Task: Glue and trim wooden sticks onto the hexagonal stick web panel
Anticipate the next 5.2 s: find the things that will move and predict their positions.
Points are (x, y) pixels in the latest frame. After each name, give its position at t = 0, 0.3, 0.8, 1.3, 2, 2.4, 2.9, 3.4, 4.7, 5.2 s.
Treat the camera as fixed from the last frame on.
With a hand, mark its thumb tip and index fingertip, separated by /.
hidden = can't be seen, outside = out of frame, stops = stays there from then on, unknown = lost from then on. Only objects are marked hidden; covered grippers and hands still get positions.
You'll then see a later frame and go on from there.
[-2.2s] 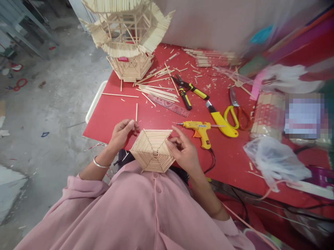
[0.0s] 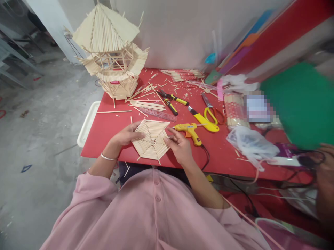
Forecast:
yellow hot glue gun: (189, 130) (189, 130) (199, 122) (171, 120) (168, 126) (165, 130) (156, 133) (157, 131) stops
right hand: (164, 137)/(165, 128) (195, 139)/(198, 131) (188, 131)/(191, 129) (168, 127)/(171, 130) (166, 134)/(168, 128) (168, 138)/(167, 128) (162, 139)/(158, 130) (160, 138)/(159, 128) stops

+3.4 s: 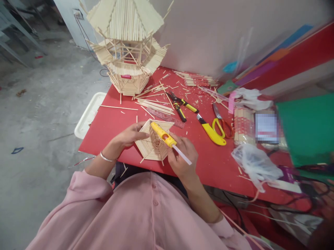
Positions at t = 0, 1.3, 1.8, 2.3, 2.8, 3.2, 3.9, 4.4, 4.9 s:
hexagonal wooden stick web panel: (156, 141) (156, 141) (156, 141) (156, 141) (155, 141) (151, 136) (147, 131) stops
yellow hot glue gun: (165, 136) (165, 136) (165, 135) (166, 136) (165, 134) (161, 130) (161, 125) (158, 126) (179, 127)
left hand: (152, 137)/(157, 129) (151, 138)/(157, 130) (151, 138)/(157, 129) (151, 138)/(156, 130) (151, 137)/(156, 130) (147, 133)/(152, 125) (142, 126)/(147, 119) stops
right hand: (167, 144)/(167, 134) (169, 143)/(169, 134) (169, 142)/(169, 133) (170, 143)/(169, 133) (172, 143)/(169, 132) (168, 137)/(164, 128) (163, 132)/(163, 122) (163, 133)/(161, 123) (176, 133)/(178, 134)

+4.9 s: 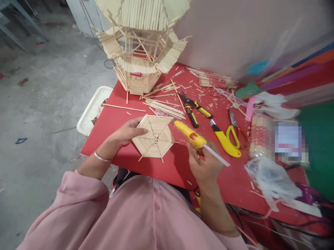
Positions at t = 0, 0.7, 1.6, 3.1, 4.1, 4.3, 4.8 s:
hexagonal wooden stick web panel: (155, 138) (156, 137) (156, 139) (155, 138) (154, 138) (154, 138) (156, 146)
yellow hot glue gun: (192, 136) (200, 135) (204, 132) (177, 133) (264, 161) (207, 158) (216, 158)
left hand: (150, 132)/(155, 123) (150, 132)/(156, 123) (149, 132)/(155, 124) (151, 132)/(156, 124) (152, 127)/(150, 127) (149, 128)/(147, 125) (150, 135)/(149, 130)
right hand: (188, 142)/(190, 143) (194, 141)/(196, 149) (198, 138)/(195, 140) (173, 139)/(173, 143) (258, 169)/(247, 167) (211, 160)/(207, 165) (215, 150)/(208, 149)

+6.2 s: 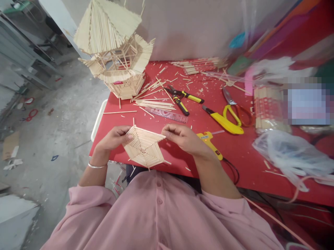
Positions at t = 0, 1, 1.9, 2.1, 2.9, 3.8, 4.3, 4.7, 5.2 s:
hexagonal wooden stick web panel: (144, 148) (121, 128) (116, 126) (118, 124) (125, 124) (128, 123) (124, 119) (129, 123) (143, 132)
yellow hot glue gun: (207, 140) (203, 140) (167, 123) (166, 123) (172, 125) (175, 124) (174, 132) (170, 134) (184, 118)
left hand: (135, 137)/(138, 136) (96, 137)/(107, 132) (104, 142)/(113, 135) (106, 139)/(116, 133) (112, 138)/(123, 131) (117, 137)/(127, 130) (121, 133)/(129, 132) (128, 138)/(136, 140) (137, 150)/(144, 152)
right hand: (160, 132)/(165, 139) (204, 149)/(206, 148) (158, 136)/(162, 137) (157, 136)/(160, 136) (159, 136)/(162, 137) (160, 136)/(164, 138) (162, 140)/(165, 142) (166, 141)/(170, 144) (178, 131)/(184, 134)

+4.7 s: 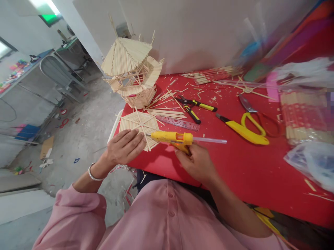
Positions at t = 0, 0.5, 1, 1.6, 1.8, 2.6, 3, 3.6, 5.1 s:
hexagonal wooden stick web panel: (140, 129) (152, 138) (158, 144) (159, 143) (160, 145) (169, 154) (168, 153) stops
yellow hot glue gun: (176, 139) (188, 125) (185, 121) (203, 123) (187, 126) (188, 121) (192, 131) (194, 131) (197, 132)
left hand: (139, 143)/(146, 144) (147, 154)/(153, 157) (153, 161)/(156, 163) (154, 157)/(157, 158) (155, 160)/(159, 160) (159, 171)/(163, 172) (158, 168)/(163, 169) (158, 165)/(162, 168) (155, 159)/(163, 161)
right hand: (175, 147)/(179, 151) (187, 138)/(193, 141) (188, 133)/(189, 131) (196, 139)/(197, 137) (189, 138)/(188, 134) (188, 133)/(184, 127) (196, 143)/(190, 138) (200, 143)/(192, 138) (199, 144)/(192, 139)

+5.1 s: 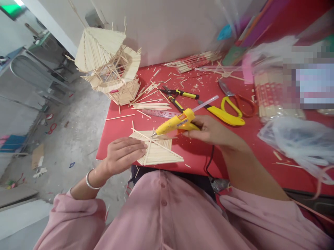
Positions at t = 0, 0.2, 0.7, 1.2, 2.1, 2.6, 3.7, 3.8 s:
hexagonal wooden stick web panel: (151, 144) (146, 129) (151, 133) (152, 133) (153, 139) stops
yellow hot glue gun: (180, 122) (181, 119) (266, 141) (214, 140) (215, 142) stops
left hand: (138, 154)/(146, 155) (128, 130)/(129, 129) (143, 126)/(143, 126) (141, 126)/(141, 122) (132, 124)/(135, 122) (133, 125)/(137, 125) (135, 134)/(138, 131) (135, 136)/(137, 135)
right hand: (182, 133)/(176, 129) (183, 129)/(181, 126) (257, 147)/(260, 157) (220, 142)/(227, 151) (170, 142)/(164, 138) (164, 149)/(162, 143) (172, 148)/(169, 142) (172, 149)/(170, 144)

